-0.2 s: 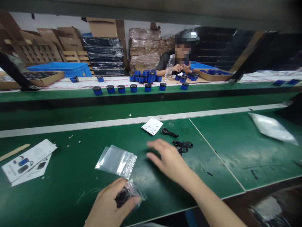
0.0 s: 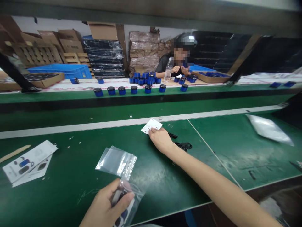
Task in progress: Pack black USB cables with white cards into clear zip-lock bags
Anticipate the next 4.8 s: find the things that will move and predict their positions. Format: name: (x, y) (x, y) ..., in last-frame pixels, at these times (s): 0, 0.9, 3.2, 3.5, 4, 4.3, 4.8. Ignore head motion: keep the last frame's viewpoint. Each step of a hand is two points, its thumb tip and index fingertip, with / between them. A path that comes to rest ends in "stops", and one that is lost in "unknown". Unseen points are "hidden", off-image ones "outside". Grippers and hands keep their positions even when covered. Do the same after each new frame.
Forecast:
clear zip-lock bag with card and cable: (126, 203) (135, 208) hidden hidden hidden hidden hidden
white instruction card: (151, 126) (141, 159) (144, 158) (149, 170) (144, 165) stops
small clear zip-lock bag: (120, 162) (120, 162) (120, 162) (118, 163) (123, 163) (124, 166) (127, 166)
left hand: (134, 191)/(131, 200) (127, 190)/(130, 195) (108, 206)/(112, 204) (122, 181)/(122, 180) (124, 177)/(125, 182) (130, 189)/(132, 175) (130, 191)/(134, 178)
right hand: (155, 134)/(150, 131) (142, 188)/(144, 196) (152, 168)/(146, 168) (153, 187)/(153, 182) (131, 179)/(135, 186) (139, 177)/(137, 186) (134, 183)/(134, 188)

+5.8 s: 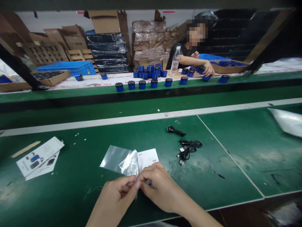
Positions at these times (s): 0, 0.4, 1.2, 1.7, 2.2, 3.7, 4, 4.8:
white instruction card: (149, 163) (149, 163) (149, 163) (148, 172) (150, 199) (136, 207) (146, 208) (146, 209)
small clear zip-lock bag: (130, 165) (127, 167) (119, 180) (122, 180) (125, 179) (134, 163) (135, 166) (136, 167)
left hand: (140, 184)/(143, 185) (136, 180)/(135, 194) (136, 184)/(131, 197) (128, 180)/(124, 193) (128, 178)/(128, 189) (123, 184)/(120, 196) (126, 181)/(125, 197) (134, 186)/(134, 198)
right hand: (143, 184)/(139, 190) (143, 188)/(136, 177) (143, 186)/(134, 187) (153, 226)/(143, 173) (157, 200)/(149, 185) (149, 198)/(143, 209) (151, 204)/(144, 208) (154, 197)/(147, 201)

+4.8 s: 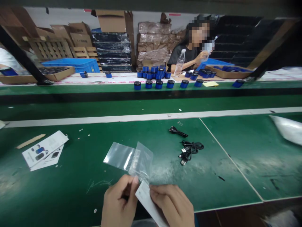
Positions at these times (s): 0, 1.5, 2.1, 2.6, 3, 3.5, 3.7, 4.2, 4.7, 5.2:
white instruction card: (151, 203) (127, 180) (128, 175) (127, 175) (128, 175) (128, 174) (130, 175) (133, 189) (137, 206) (144, 211)
small clear zip-lock bag: (141, 163) (129, 179) (133, 176) (130, 176) (131, 177) (130, 175) (133, 178) (142, 196) (138, 201) (144, 205)
coiled black USB cable: (178, 132) (178, 132) (160, 166) (153, 182) (150, 182) (142, 181) (137, 177) (138, 196) (138, 205) (146, 210)
left hand: (138, 181)/(137, 193) (141, 184)/(140, 198) (142, 178)/(142, 190) (141, 183)/(143, 189) (139, 187)/(142, 191) (138, 187)/(142, 192) (140, 192)/(145, 199) (147, 203)/(148, 177) (140, 185)/(140, 191) (137, 187)/(136, 201)
right hand: (158, 193)/(150, 196) (149, 183)/(145, 189) (159, 161)/(155, 144) (151, 183)/(157, 181) (150, 183)/(150, 178) (150, 189)/(144, 182) (151, 185)/(144, 187) (154, 197)/(155, 212) (152, 190)/(151, 199) (153, 187)/(156, 196)

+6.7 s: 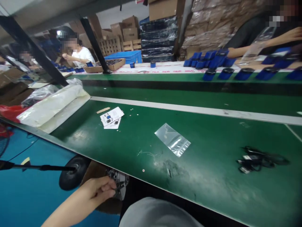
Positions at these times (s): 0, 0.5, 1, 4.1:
small clear zip-lock bag: (172, 139) (171, 138) (173, 141) (229, 123)
left hand: (117, 187)/(118, 189) (174, 166)/(178, 142) (196, 172)/(184, 138) unknown

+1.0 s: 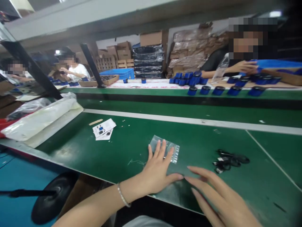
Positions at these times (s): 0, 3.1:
small clear zip-lock bag: (164, 149) (214, 132)

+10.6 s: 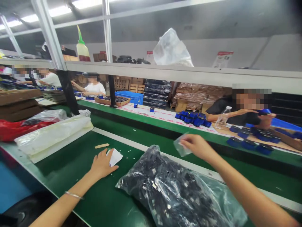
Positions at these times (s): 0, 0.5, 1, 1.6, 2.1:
small clear zip-lock bag: (183, 145) (131, 154) (132, 155) (133, 157) (133, 157)
large plastic bag of black cables: (172, 192) (172, 192) (172, 192) (159, 188) (168, 188)
white printed leaflets: (111, 158) (111, 154) (110, 156) (146, 166) (146, 166)
left hand: (115, 162)/(113, 150) (115, 157)/(113, 151) (116, 160)/(111, 150) outside/(188, 199) outside/(201, 199)
right hand: (180, 141)/(181, 143) (129, 148)/(131, 147) unknown

